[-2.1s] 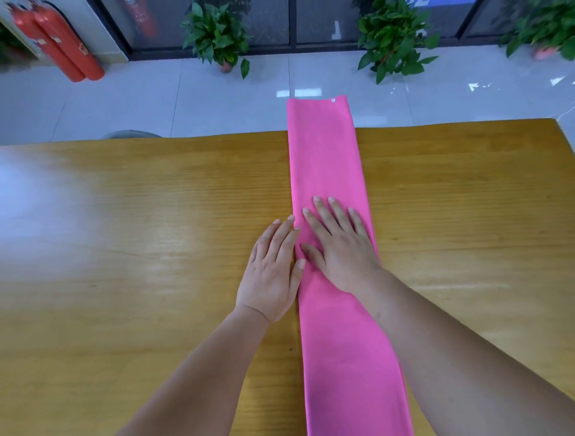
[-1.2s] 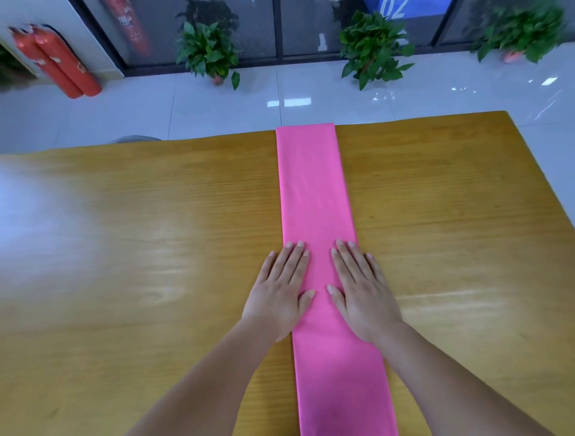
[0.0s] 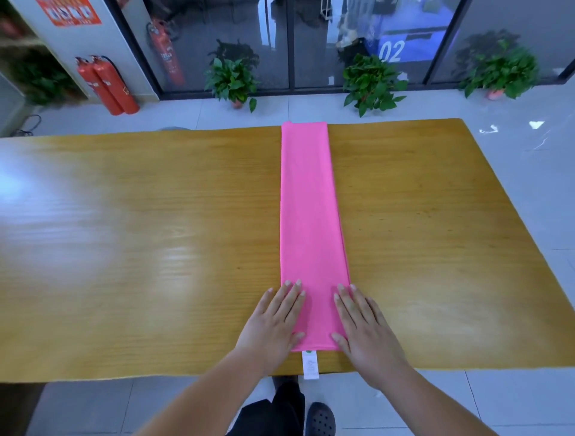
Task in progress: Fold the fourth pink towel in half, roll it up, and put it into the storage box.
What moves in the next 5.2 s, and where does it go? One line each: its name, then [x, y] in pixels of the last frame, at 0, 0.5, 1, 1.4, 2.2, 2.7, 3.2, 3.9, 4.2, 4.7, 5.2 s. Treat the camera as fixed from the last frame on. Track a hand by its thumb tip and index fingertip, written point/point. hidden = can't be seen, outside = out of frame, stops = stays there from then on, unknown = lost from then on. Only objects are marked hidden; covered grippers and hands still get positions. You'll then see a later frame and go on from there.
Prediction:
pink towel: [311, 229] [317, 242] [315, 246] [315, 252] [315, 249] [315, 249] [315, 252] [315, 252] [316, 253] [316, 262] [314, 260]
left hand: [304, 331]/[300, 293] [286, 397]/[288, 351] [271, 382]/[289, 365] [267, 377]/[282, 381] [287, 362]/[288, 357] [294, 380]/[297, 359] [288, 375]/[294, 365] [276, 370]/[292, 358] [298, 384]/[300, 357] [294, 367]/[291, 358] [275, 377]/[294, 365]
right hand: [334, 333]/[341, 296] [366, 385]/[359, 347] [366, 377]/[359, 352] [366, 376]/[356, 363] [359, 359]/[354, 350] [359, 374]/[355, 352] [360, 369]/[353, 359] [365, 354]/[361, 347] [358, 374]/[355, 351] [361, 364]/[357, 353] [367, 366]/[356, 355]

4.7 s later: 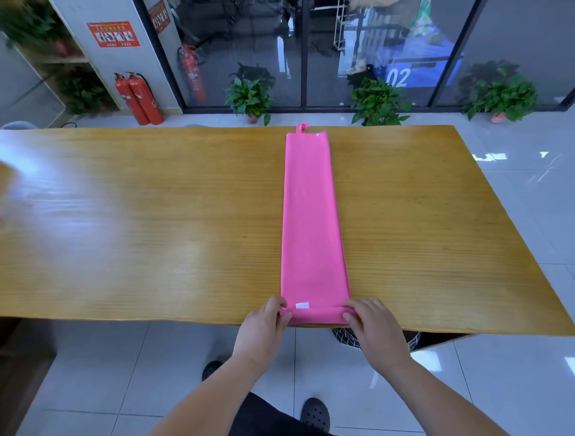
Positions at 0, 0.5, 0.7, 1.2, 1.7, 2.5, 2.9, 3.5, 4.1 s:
left hand: [286, 311]/[284, 305] [270, 324]/[287, 313] [287, 329]/[290, 308] [281, 305]/[283, 297] [271, 324]/[290, 305] [284, 299]/[283, 294] [271, 312]/[290, 299] [282, 293]/[285, 281] [276, 300]/[288, 288]
right hand: [346, 312]/[344, 306] [353, 320]/[342, 308] [346, 328]/[342, 306] [347, 307]/[342, 301] [356, 310]/[344, 300] [347, 302]/[343, 293] [354, 309]/[341, 297] [342, 296]/[338, 281] [347, 305]/[342, 292]

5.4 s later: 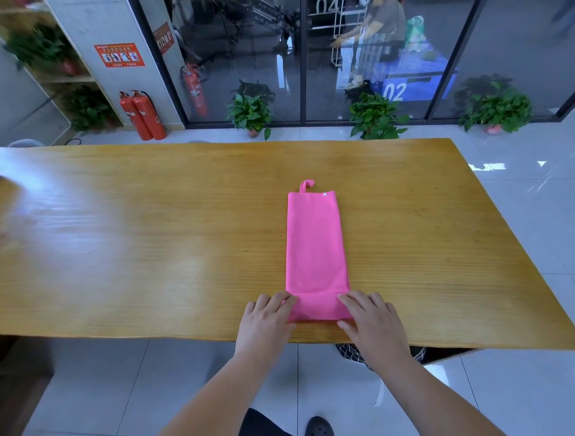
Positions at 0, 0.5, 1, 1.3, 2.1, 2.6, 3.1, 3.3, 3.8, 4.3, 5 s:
pink towel: [315, 257] [315, 263] [315, 268] [315, 265] [319, 282] [319, 276] [319, 294] [319, 288] [321, 302] [317, 296] [312, 291]
left hand: [289, 327]/[292, 303] [286, 310]/[288, 295] [287, 302]/[289, 301] [291, 322]/[287, 300] [289, 297]/[291, 287] [295, 307]/[297, 280] [293, 303]/[291, 290] [283, 300]/[297, 293] [298, 311]/[297, 290] [295, 313]/[295, 303] [298, 276]/[278, 288]
right hand: [343, 324]/[344, 301] [344, 313]/[345, 295] [342, 309]/[339, 304] [344, 311]/[340, 297] [340, 302]/[339, 290] [340, 314]/[335, 280] [343, 306]/[339, 293] [345, 296]/[341, 293] [336, 311]/[339, 293] [328, 313]/[333, 293] [321, 288]/[331, 292]

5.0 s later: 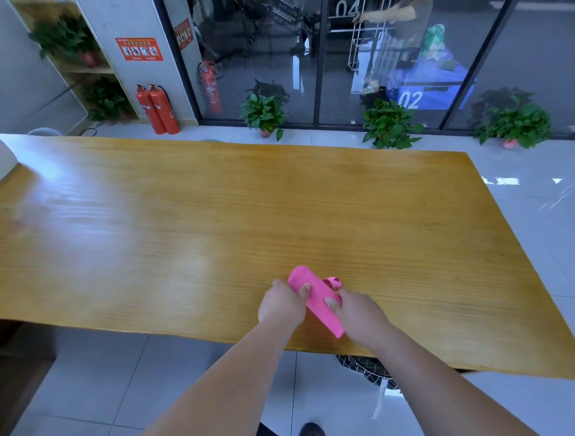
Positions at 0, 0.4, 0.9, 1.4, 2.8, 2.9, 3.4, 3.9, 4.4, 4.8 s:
pink towel: [318, 299] [311, 305] [266, 278] [190, 271] [125, 285] [112, 284] [122, 313] [86, 286] [64, 296] outside
left hand: [305, 284]/[284, 294] [322, 299]/[289, 276] [277, 272]/[262, 252] [186, 267]/[190, 250] [138, 313]/[136, 256] [127, 303]/[121, 252] [134, 323]/[138, 270] [109, 301]/[78, 244] [73, 320]/[39, 250] outside
right hand: [328, 298]/[337, 301] [319, 310]/[322, 320] [298, 279]/[301, 272] [240, 260]/[231, 260] [147, 268]/[119, 271] [154, 273]/[126, 276] [134, 284]/[109, 284] [98, 305]/[79, 292] [53, 255]/[54, 253] outside

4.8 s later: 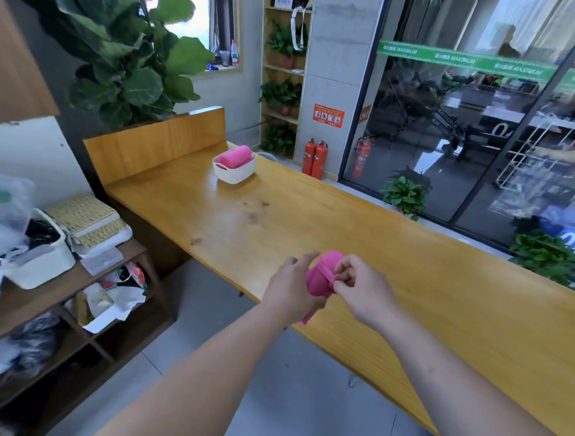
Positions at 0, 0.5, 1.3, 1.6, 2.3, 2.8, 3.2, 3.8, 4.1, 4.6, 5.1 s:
pink towel: [321, 280] [271, 255] [208, 173] [212, 162] [217, 147] [236, 150] [239, 150] [237, 154] [240, 167] [240, 169] [236, 171]
rolled pink towel: [235, 156] [235, 156] [235, 156] [235, 156] [235, 156] [234, 154] [233, 154] [232, 156] [233, 166] [229, 165] [226, 166]
white storage basket: [235, 169] [235, 169] [235, 169] [235, 169] [235, 169] [235, 169] [235, 169] [235, 169] [226, 165] [206, 135] [206, 135]
left hand: [327, 299]/[316, 251] [281, 257]/[264, 235] [214, 169]/[200, 163] [207, 152]/[208, 154] [213, 143]/[218, 145] [222, 151]/[227, 151] [222, 153]/[230, 145] [225, 156]/[229, 150] [225, 167]/[233, 159] [226, 161]/[227, 160] [222, 159]/[223, 154]
right hand: [339, 283]/[338, 277] [284, 260]/[289, 256] [227, 178]/[225, 175] [220, 161]/[219, 160] [212, 146]/[217, 144] [231, 148]/[243, 151] [236, 147]/[245, 150] [233, 152]/[245, 155] [236, 165]/[247, 169] [234, 165]/[243, 175] [231, 168]/[249, 166]

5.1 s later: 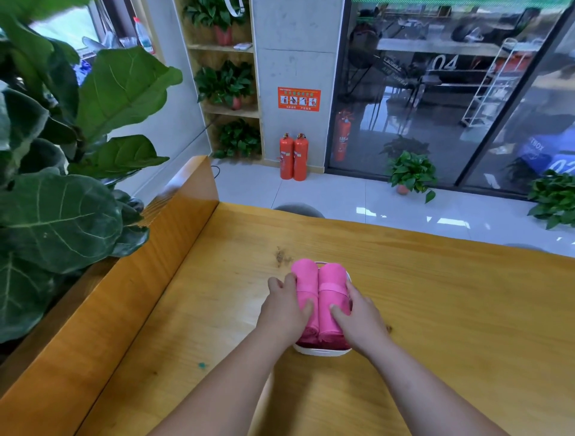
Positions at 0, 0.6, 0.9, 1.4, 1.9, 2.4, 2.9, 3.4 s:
pink towel: [333, 301] [335, 302] [335, 310] [340, 317] stops
rolled pink towel: [306, 297] [307, 300] [308, 306] [310, 313] stops
white storage basket: [322, 311] [322, 311] [322, 311] [322, 311] [322, 311] [322, 311] [322, 311] [328, 324]
left hand: [310, 298]/[295, 277] [314, 300]/[299, 266] [323, 316]/[301, 271] [317, 350]/[317, 304] [319, 325]/[313, 267] [321, 312]/[321, 272] [319, 319]/[310, 279] [312, 321]/[301, 295]
right hand: [330, 305]/[348, 279] [334, 304]/[348, 275] [328, 318]/[345, 282] [338, 357]/[340, 310] [343, 334]/[346, 281] [335, 314]/[330, 277] [333, 326]/[342, 287] [344, 338]/[355, 311]

